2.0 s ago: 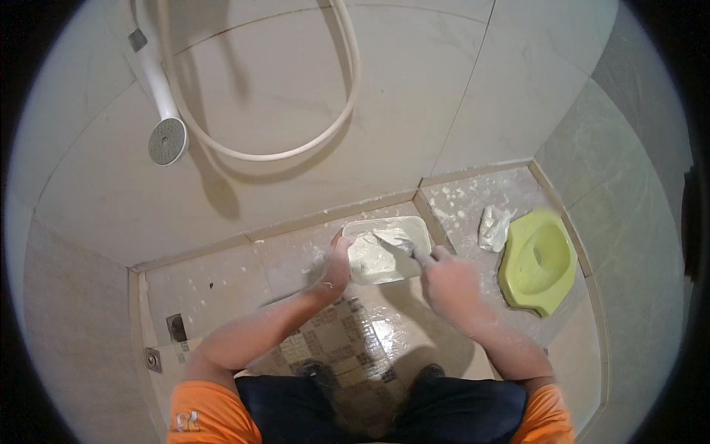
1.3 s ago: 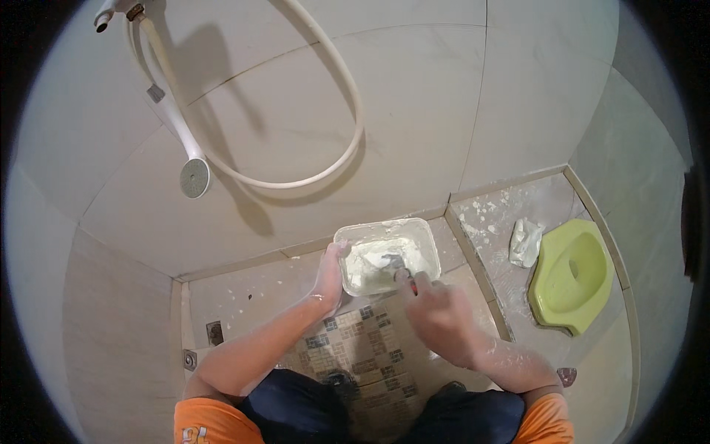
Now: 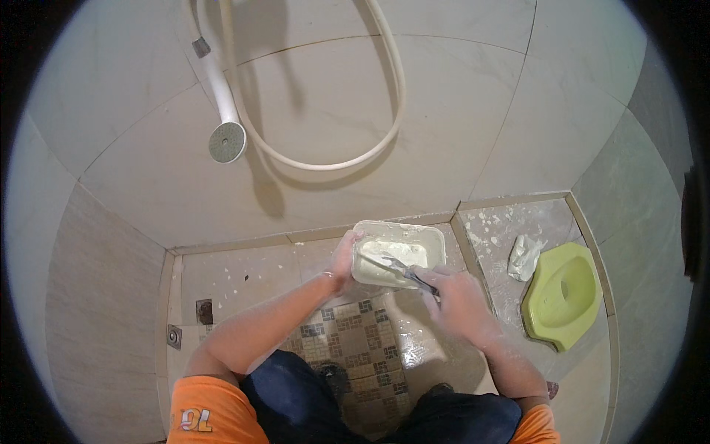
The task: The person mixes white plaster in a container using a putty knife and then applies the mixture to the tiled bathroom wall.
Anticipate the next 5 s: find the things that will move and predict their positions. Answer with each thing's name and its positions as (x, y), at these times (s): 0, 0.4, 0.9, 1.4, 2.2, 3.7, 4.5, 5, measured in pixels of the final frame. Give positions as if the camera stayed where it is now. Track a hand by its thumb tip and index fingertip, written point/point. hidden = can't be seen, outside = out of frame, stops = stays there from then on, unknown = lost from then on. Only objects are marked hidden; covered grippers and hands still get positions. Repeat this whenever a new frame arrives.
white plastic plaster container: (398, 254) (400, 249) (413, 250) (406, 251) (392, 240) (413, 273) (429, 312) (427, 303)
putty knife with grey and red handle: (406, 272) (412, 266) (426, 257) (438, 253) (435, 258) (435, 281) (464, 301) (445, 306)
left hand: (361, 232)/(382, 237) (361, 226)/(375, 230) (377, 230)/(388, 234) (372, 226)/(382, 233) (363, 215)/(368, 208) (387, 261)/(398, 269) (407, 306)/(409, 305) (401, 299)/(403, 299)
right hand: (427, 290)/(417, 274) (428, 286)/(416, 270) (435, 283)/(438, 268) (456, 272)/(454, 260) (448, 273)/(451, 268) (455, 298)/(451, 284) (473, 314)/(471, 302) (454, 318)/(453, 308)

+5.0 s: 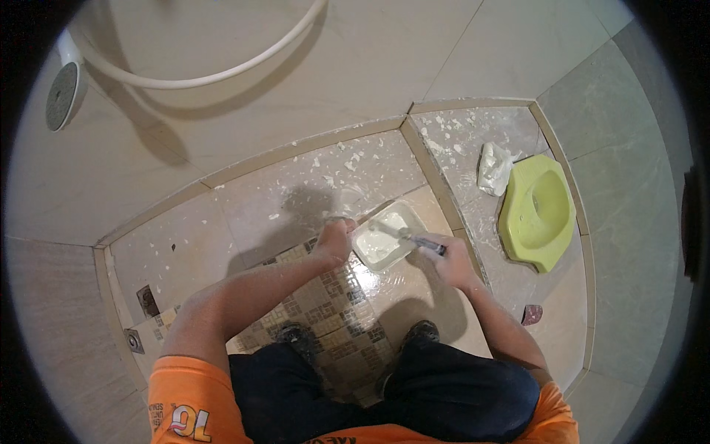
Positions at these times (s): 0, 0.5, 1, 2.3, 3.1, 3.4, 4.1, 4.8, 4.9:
white plastic plaster container: (387, 235) (388, 224) (402, 223) (386, 217) (377, 221) stops
putty knife with grey and red handle: (410, 236) (394, 243) (395, 236) (393, 223) (387, 237) (395, 226) (398, 222) (402, 214) (400, 224)
left hand: (353, 232)/(355, 230) (352, 234)/(353, 226) (373, 242)/(375, 232) (357, 204)/(358, 202) (344, 208)/(344, 206) (339, 195)/(337, 190) (330, 191)/(328, 187) (337, 201)/(335, 199) (340, 202)/(338, 200)
right hand: (424, 251)/(420, 237) (404, 256)/(402, 242) (400, 247)/(400, 239) (395, 243)/(393, 229) (400, 250)/(388, 237) (410, 242)/(398, 227) (412, 243)/(400, 222) (416, 234)/(408, 217) (411, 247)/(403, 232)

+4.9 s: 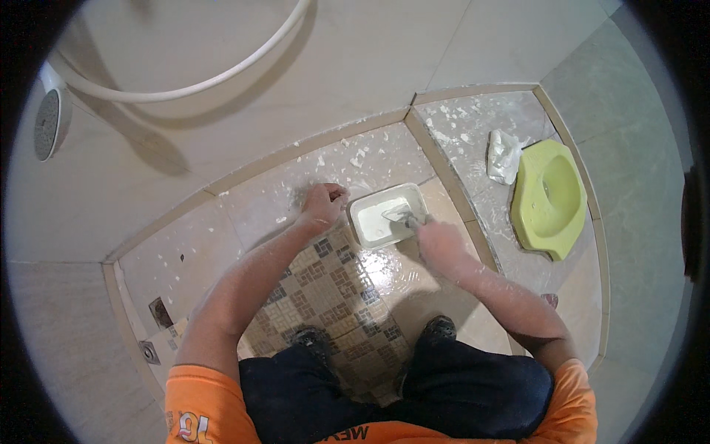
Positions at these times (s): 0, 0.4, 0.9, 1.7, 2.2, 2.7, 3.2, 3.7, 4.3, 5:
white plastic plaster container: (388, 215) (388, 215) (388, 215) (388, 215) (388, 215) (388, 215) (388, 215) (400, 231) (399, 226) (395, 225)
putty knife with grey and red handle: (409, 219) (406, 225) (403, 225) (404, 220) (394, 227) (393, 236) (401, 244) (414, 251) (421, 237) (413, 241)
left hand: (347, 199)/(344, 198) (347, 207)/(344, 204) (363, 215)/(363, 207) (365, 225)/(365, 219) (355, 236)/(356, 212) (353, 223)/(350, 212) (351, 225)/(352, 207) (375, 240)/(366, 231) (365, 224)/(361, 221) (354, 225)/(359, 222)
right hand: (422, 242)/(413, 227) (420, 242)/(409, 227) (418, 242)/(406, 228) (420, 241)/(409, 222) (410, 242)/(397, 225) (409, 253)/(405, 240) (416, 254)/(414, 251) (426, 261)/(419, 250) (436, 243)/(437, 243) (423, 262)/(422, 250)

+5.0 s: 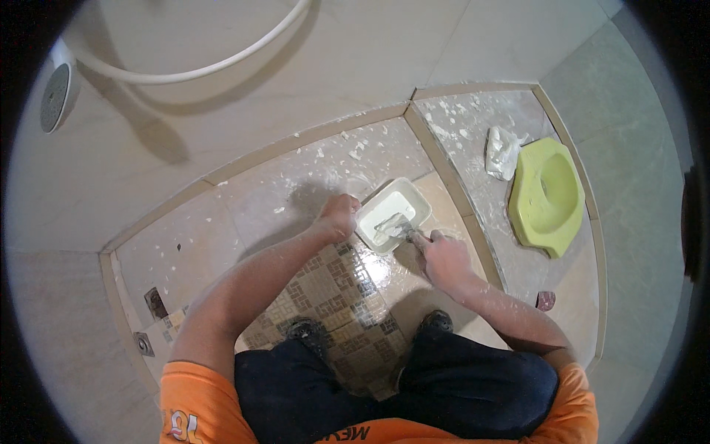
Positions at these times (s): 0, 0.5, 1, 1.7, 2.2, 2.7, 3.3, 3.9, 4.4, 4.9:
putty knife with grey and red handle: (410, 233) (412, 232) (405, 231) (405, 244) (403, 234) (404, 233) (402, 216) (410, 210) stops
left hand: (351, 217)/(356, 215) (350, 215)/(351, 215) (350, 214)/(352, 215) (355, 215)/(353, 214) (353, 216)/(350, 213) (356, 216)/(355, 213) (354, 218)/(356, 214) (358, 222)/(363, 211) (362, 242)/(360, 214) (356, 228)/(356, 214)
right hand: (420, 255)/(419, 243) (423, 246)/(419, 236) (418, 243)/(408, 226) (414, 261)/(407, 247) (413, 248)/(401, 231) (409, 248)/(401, 231) (410, 238)/(402, 221) (415, 234)/(415, 214) (420, 222)/(409, 208) (420, 226)/(422, 216)

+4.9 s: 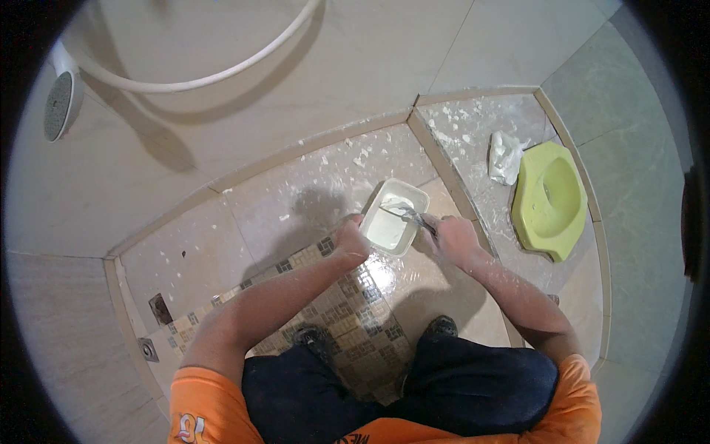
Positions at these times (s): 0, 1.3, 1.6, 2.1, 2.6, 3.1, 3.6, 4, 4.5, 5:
white plastic plaster container: (394, 218) (400, 213) (402, 210) (396, 211) (394, 212) (391, 222) (389, 232) (388, 241) (392, 241) (393, 234)
putty knife with grey and red handle: (415, 216) (403, 249) (396, 241) (411, 221) (424, 215) (403, 232) (407, 233) (407, 253) (399, 250) (415, 247)
left hand: (363, 235)/(363, 221) (368, 212)/(372, 201) (377, 221)/(375, 209) (363, 218)/(366, 200) (372, 208)/(372, 207) (357, 206)/(365, 208) (357, 215)/(363, 212) (354, 224)/(358, 219) stops
right hand: (427, 233)/(428, 223) (411, 249)/(407, 263) (405, 242)/(400, 255) (421, 225)/(416, 241) (434, 226)/(434, 217) (407, 246)/(405, 229) (420, 240)/(415, 234) (420, 258)/(421, 259) (413, 261)/(406, 255) (427, 258)/(420, 253)

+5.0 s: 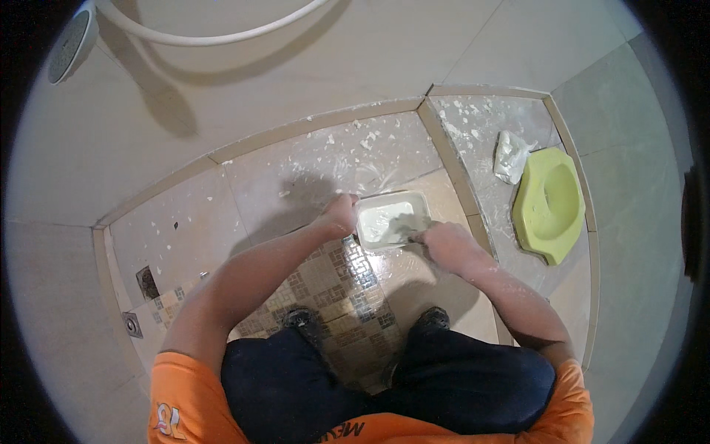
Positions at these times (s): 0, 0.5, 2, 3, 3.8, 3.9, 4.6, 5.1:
putty knife with grey and red handle: (415, 234) (401, 241) (397, 229) (423, 215) (410, 231) stops
plastic bag of white powder: (511, 157) (511, 157) (511, 157) (511, 157) (502, 154) (502, 154) (438, 144) (333, 185)
left hand: (355, 205)/(357, 202) (357, 209)/(356, 206) (355, 214)/(354, 204) (359, 219)/(358, 205) (426, 181)/(429, 169) (426, 183)/(429, 172) (383, 155)/(381, 152) (327, 178)/(322, 177)
right hand: (427, 247)/(419, 241) (416, 256)/(410, 245) (408, 248)/(404, 231) (430, 228)/(427, 221) (506, 162)/(513, 157) (506, 161)/(512, 157) (461, 147)/(453, 141) (348, 175)/(343, 169)

